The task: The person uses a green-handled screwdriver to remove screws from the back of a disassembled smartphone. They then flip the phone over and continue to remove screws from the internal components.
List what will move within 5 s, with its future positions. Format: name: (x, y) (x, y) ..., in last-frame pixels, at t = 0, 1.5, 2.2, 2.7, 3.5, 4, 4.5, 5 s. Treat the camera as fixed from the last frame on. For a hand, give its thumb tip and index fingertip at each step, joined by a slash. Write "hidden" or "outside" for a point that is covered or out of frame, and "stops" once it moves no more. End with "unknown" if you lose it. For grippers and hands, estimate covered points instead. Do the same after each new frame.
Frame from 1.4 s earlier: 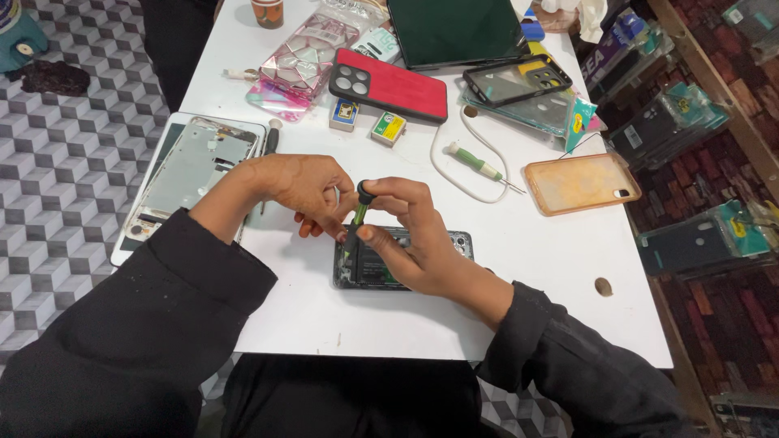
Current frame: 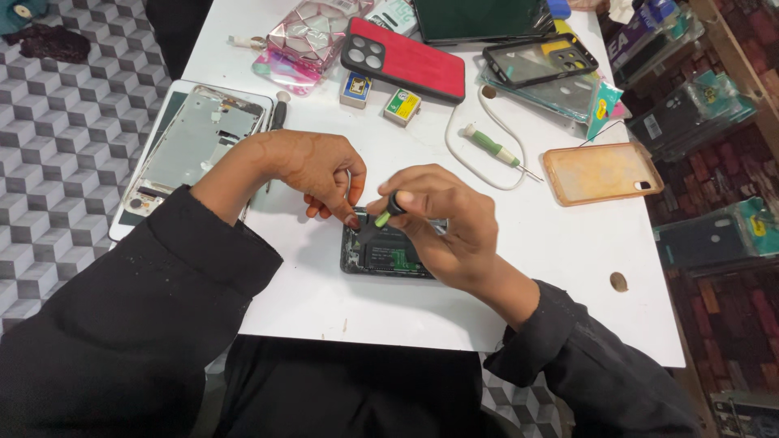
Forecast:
green and black screwdriver: (386, 215) (392, 199) (409, 180) (461, 147) (459, 134) (472, 147) (460, 155) (455, 168)
black smartphone with back removed: (402, 249) (404, 242) (411, 243) (424, 249) (403, 237) (402, 237) (401, 236) (394, 237)
left hand: (350, 229)/(340, 208) (354, 230)/(342, 210) (364, 244)/(361, 200) (403, 292)/(436, 211) (376, 274)/(387, 205) stops
right hand: (388, 220)/(403, 201) (396, 192)/(432, 159) (419, 160)/(446, 139) (467, 124)/(479, 111) (444, 158)/(480, 95) (464, 160)/(499, 97) (455, 173)/(482, 107) (458, 176)/(485, 133)

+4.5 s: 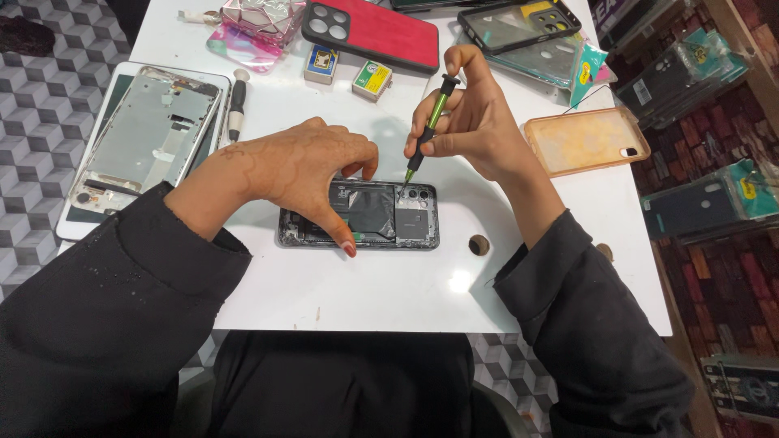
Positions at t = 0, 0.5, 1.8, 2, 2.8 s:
green and black screwdriver: (430, 127) (422, 140) (414, 155) (416, 151) (410, 135)
right hand: (426, 147)/(450, 72) (425, 148)/(450, 99) (427, 161)/(442, 126) (429, 146)/(435, 105) (405, 142)/(430, 84)

